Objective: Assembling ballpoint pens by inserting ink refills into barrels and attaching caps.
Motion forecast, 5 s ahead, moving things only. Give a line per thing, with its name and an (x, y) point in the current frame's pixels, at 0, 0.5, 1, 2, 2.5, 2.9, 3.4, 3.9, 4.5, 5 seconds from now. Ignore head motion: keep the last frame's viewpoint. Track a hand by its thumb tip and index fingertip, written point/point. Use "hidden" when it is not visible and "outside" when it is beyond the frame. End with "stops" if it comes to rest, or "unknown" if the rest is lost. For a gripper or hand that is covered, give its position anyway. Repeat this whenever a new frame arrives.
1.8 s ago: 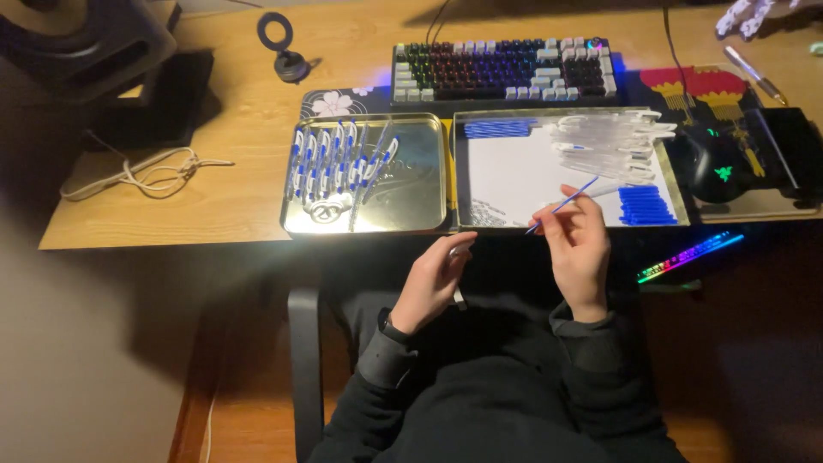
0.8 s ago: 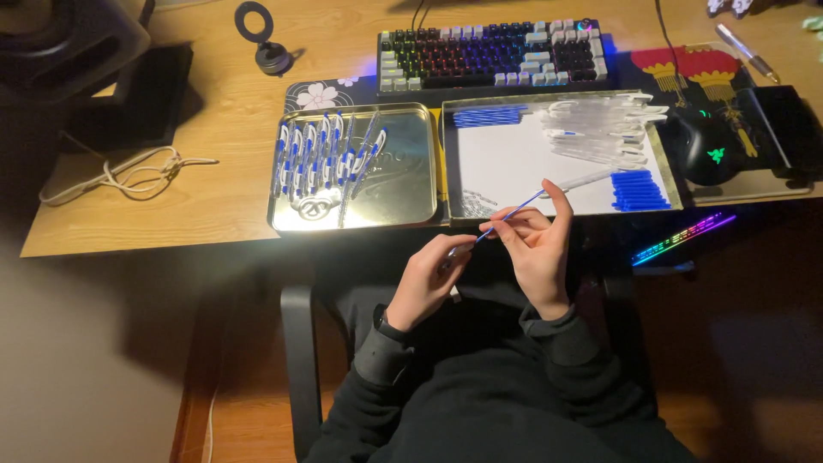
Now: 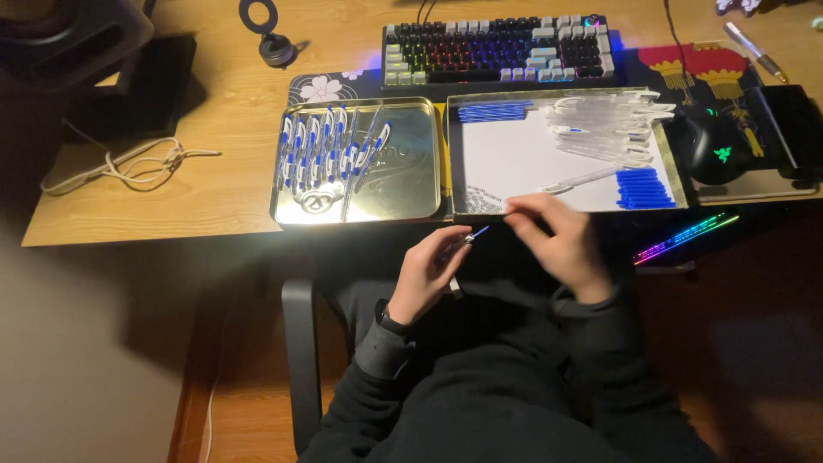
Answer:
blue pen plunger cap: hidden hidden hidden hidden hidden (564, 218) (484, 239) (481, 237) (476, 241) (485, 240)
clear pen barrel with white clip: (579, 181) (573, 188) (572, 155) (596, 162) stops
right hand: (508, 216)/(507, 206) (585, 190)/(581, 182) (582, 157)/(583, 155) (623, 184)/(627, 185) (620, 175)/(626, 183) (553, 196)/(552, 180) (492, 224)/(495, 218) (492, 224)/(493, 219) (481, 235)/(484, 227) (492, 231)/(495, 209)

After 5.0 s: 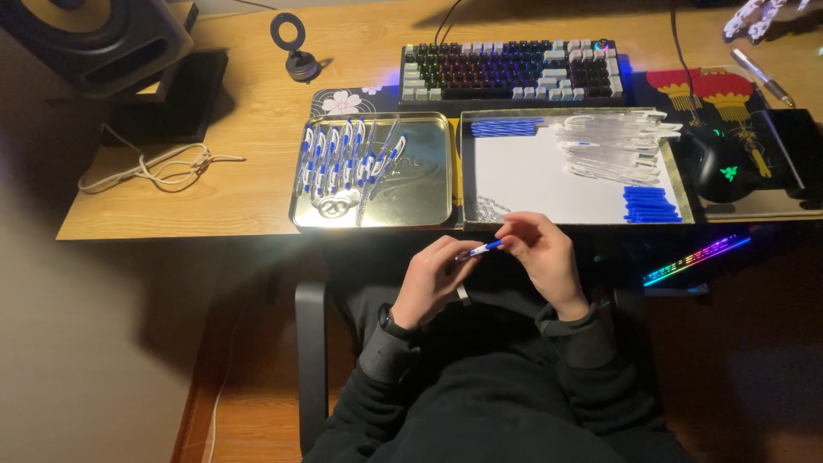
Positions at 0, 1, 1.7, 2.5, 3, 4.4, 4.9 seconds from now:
clear pen barrel with white clip: (468, 255) (462, 254) (476, 266) (445, 244) (391, 213) (369, 162) hidden
blue pen plunger cap: (494, 246) (486, 246) (503, 261) (463, 226) hidden hidden hidden
assembled blue and white pen: (390, 163) (390, 163) (390, 163) (390, 163) (390, 163) (391, 151) (387, 146)
left hand: (480, 261)/(485, 246) (460, 256)/(475, 243) (474, 268)/(486, 259) (452, 248)/(461, 227) (390, 216)/(384, 208) (408, 182)/(395, 179) (420, 171)/(400, 169)
right hand: (501, 238)/(505, 216) (527, 260)/(517, 207) (524, 264)/(518, 206) (510, 264)/(505, 212) (505, 259)/(502, 214) (488, 250)/(481, 226) (484, 252)/(478, 224)

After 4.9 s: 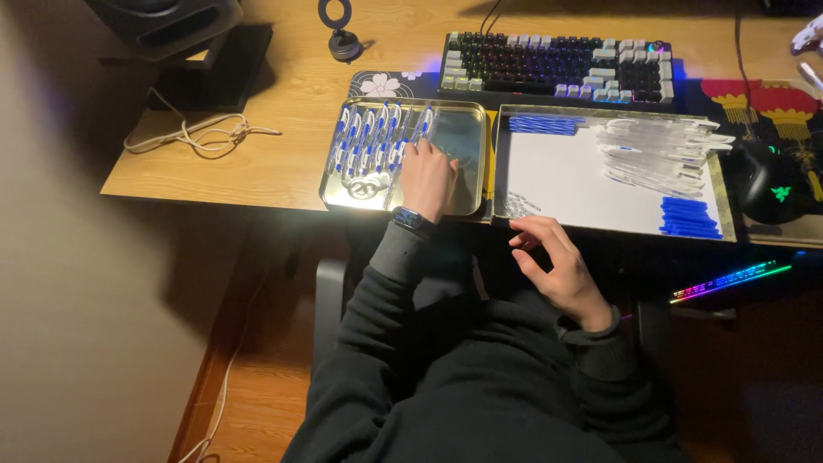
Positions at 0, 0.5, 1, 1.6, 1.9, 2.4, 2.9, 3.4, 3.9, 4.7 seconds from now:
clear pen barrel with white clip: (640, 183) (640, 183) (640, 174) (627, 169) (559, 233) (502, 258) (522, 261) (521, 259) (516, 257) (505, 248)
small metal spring: hidden hidden hidden hidden hidden hidden hidden hidden (566, 199) (535, 240)
left hand: (454, 163)/(433, 159) (456, 158)/(429, 144) (505, 244)/(515, 234) (513, 258)/(525, 246) (511, 249)/(512, 219) (517, 260)/(519, 242) (525, 261)/(533, 246) (524, 265)/(532, 245) (520, 261)/(527, 249) (509, 250)/(516, 239)
right hand: (513, 251)/(510, 222) (555, 227)/(550, 207) (636, 179)/(640, 168) (627, 171)/(622, 163) (557, 223)/(553, 217) (528, 221)/(523, 203) (520, 199)/(522, 195) (527, 194)/(538, 191) (561, 190)/(560, 178) (538, 240)/(533, 235)

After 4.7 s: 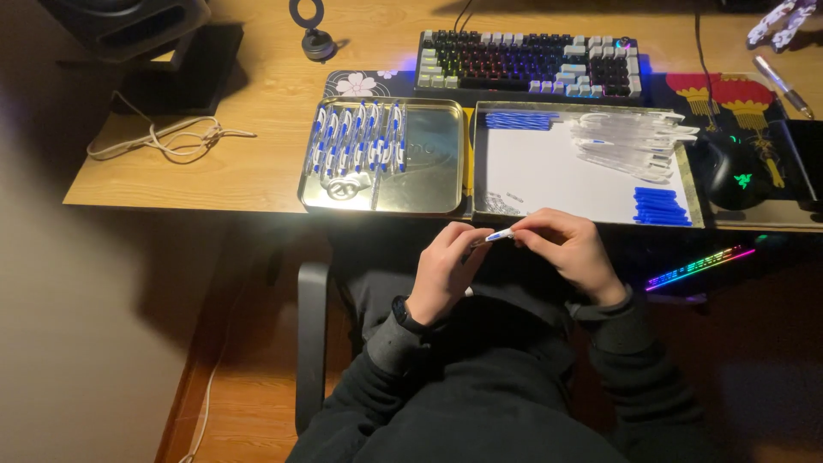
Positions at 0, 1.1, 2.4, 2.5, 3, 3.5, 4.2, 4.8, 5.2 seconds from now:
thin blue ink refill: hidden hidden hidden hidden hidden (525, 159) (559, 142) (545, 193) (538, 201)
right hand: (516, 233)/(511, 228) (515, 230)/(510, 227) (509, 158)/(522, 140) (513, 156)/(521, 134) (522, 152)/(520, 133) (546, 167)/(549, 168) (570, 159)/(545, 147) (551, 186)/(556, 165) (546, 196)/(572, 160)

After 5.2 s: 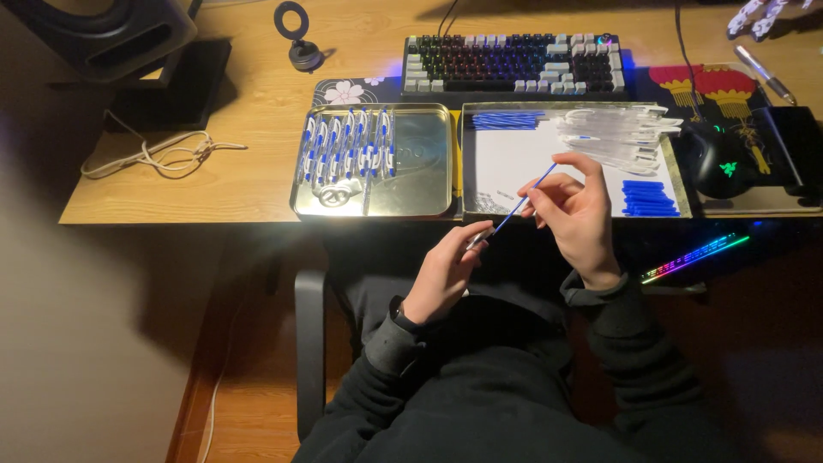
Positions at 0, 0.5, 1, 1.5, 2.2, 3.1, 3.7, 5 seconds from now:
clear pen barrel with white clip: (473, 243) (472, 243) (473, 243) (472, 242) (471, 242) (475, 243) (470, 250) (457, 253)
blue pen plunger cap: hidden hidden hidden hidden hidden (637, 190) (599, 185) (494, 233)
right hand: (532, 192)/(555, 156) (537, 184)/(563, 153) (533, 191)/(559, 159) (529, 193)/(551, 161) (573, 199)/(571, 191) (635, 196)/(640, 200) (608, 175)/(608, 172) (513, 222)/(511, 220)

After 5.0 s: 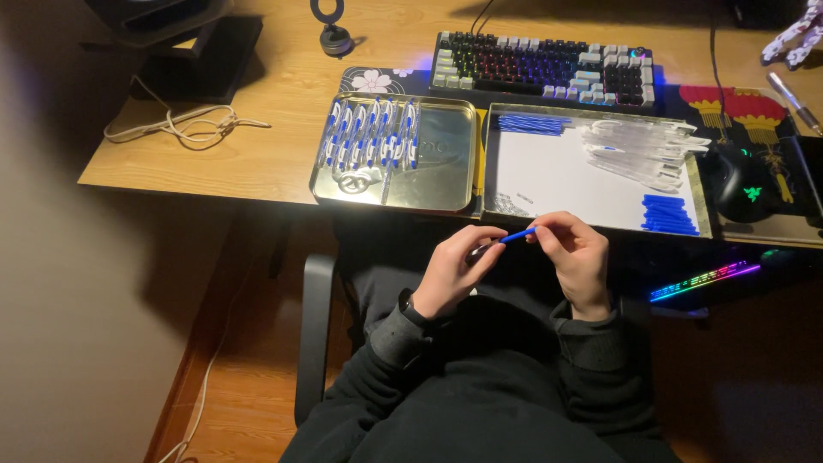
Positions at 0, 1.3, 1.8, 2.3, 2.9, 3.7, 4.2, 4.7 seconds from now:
clear pen barrel with white clip: (478, 251) (476, 252) (476, 251) (492, 241) (497, 247) stops
blue pen plunger cap: (517, 235) (505, 239) (500, 243) (520, 231) (524, 246) (532, 243) stops
right hand: (537, 225)/(535, 223) (509, 242)/(511, 233) (504, 247)/(502, 242) (519, 232)/(518, 222) (524, 237)/(515, 236) (536, 225)/(506, 232) (523, 227)/(504, 238) (541, 217)/(507, 228)

